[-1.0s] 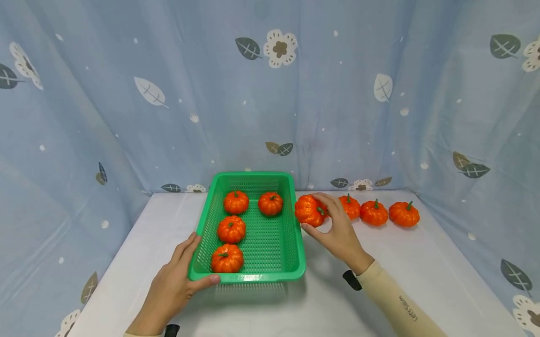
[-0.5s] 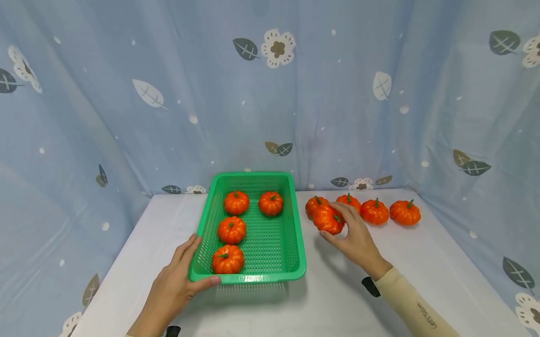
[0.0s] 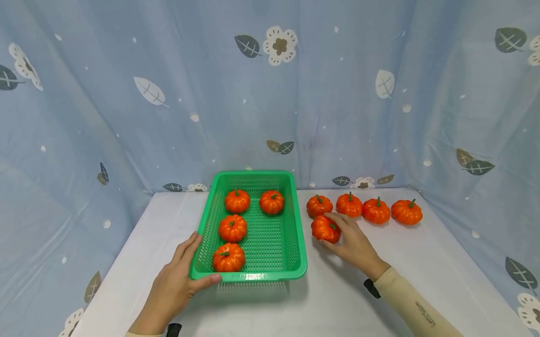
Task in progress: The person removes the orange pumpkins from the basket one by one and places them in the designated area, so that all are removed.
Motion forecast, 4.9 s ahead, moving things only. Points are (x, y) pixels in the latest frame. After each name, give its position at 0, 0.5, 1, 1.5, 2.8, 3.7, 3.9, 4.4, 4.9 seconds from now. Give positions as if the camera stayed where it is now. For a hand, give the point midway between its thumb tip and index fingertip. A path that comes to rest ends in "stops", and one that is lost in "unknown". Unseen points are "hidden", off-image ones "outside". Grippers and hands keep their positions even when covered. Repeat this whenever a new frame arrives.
right hand: (322, 230) (319, 233) (316, 218) (294, 215) (261, 202) (260, 210) (259, 209) (258, 197) (266, 194)

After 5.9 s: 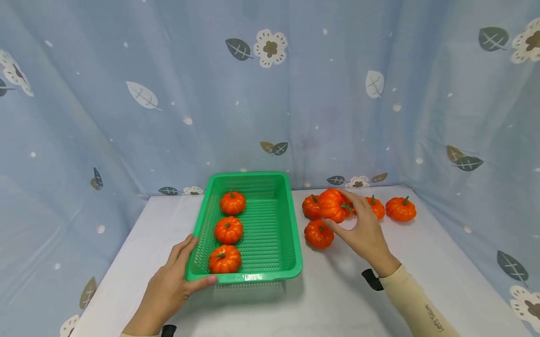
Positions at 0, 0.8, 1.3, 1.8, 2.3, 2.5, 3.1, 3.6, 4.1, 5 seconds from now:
small orange pumpkin: (334, 205) (353, 227) (351, 230) stops
right hand: (331, 207) (352, 228) (349, 231) (351, 228) (333, 220) (313, 224) (262, 238) (223, 239) (212, 247) (219, 264)

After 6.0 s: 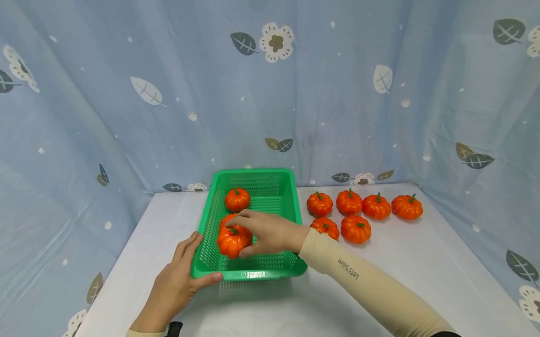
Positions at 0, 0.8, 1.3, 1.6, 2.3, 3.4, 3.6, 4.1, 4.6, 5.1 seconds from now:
small orange pumpkin: (235, 241) (276, 224) (314, 218) (334, 217) (388, 219) (389, 230) stops
right hand: (229, 244) (274, 226) (315, 222) (335, 219) (388, 218) (389, 232) (388, 231) (387, 229) (387, 229) (377, 216)

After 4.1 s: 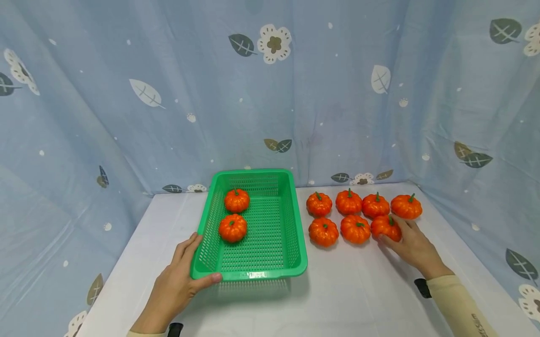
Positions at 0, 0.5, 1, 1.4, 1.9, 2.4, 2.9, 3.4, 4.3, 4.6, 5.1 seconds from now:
right hand: (386, 228) (386, 228) (376, 216) (337, 207) (278, 209) (248, 186) (230, 201) (230, 220) (224, 232) (224, 229) (220, 220)

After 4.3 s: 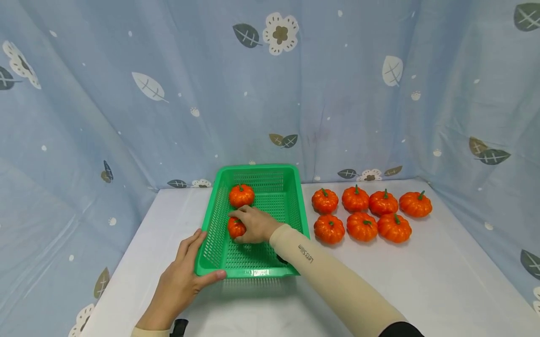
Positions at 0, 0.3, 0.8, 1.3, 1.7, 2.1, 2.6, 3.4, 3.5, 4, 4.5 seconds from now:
small orange pumpkin: (238, 227) (237, 223) (234, 216) (244, 211) (266, 206) (297, 201) (335, 204) (405, 210) (411, 212) (438, 220) (433, 227)
right hand: (228, 229) (228, 226) (224, 217) (233, 212) (255, 207) (287, 201) (329, 201) (402, 207) (407, 208) (433, 215) (431, 225)

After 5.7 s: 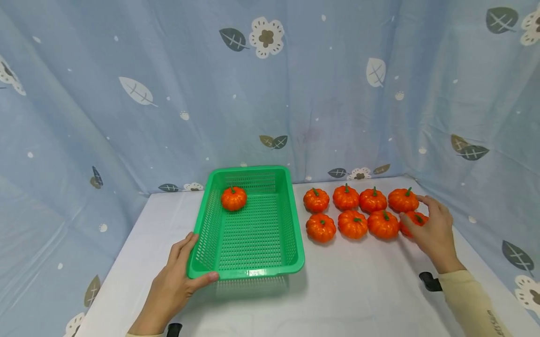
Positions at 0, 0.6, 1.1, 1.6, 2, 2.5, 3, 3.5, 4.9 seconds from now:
small orange pumpkin: (234, 198) (234, 198) (234, 198) (234, 198) (234, 198) (234, 198) (231, 198) (231, 199) (229, 210)
right hand: (412, 208) (357, 202) (304, 208) (263, 193) (237, 183) (220, 188) (224, 198) (222, 206) (223, 213)

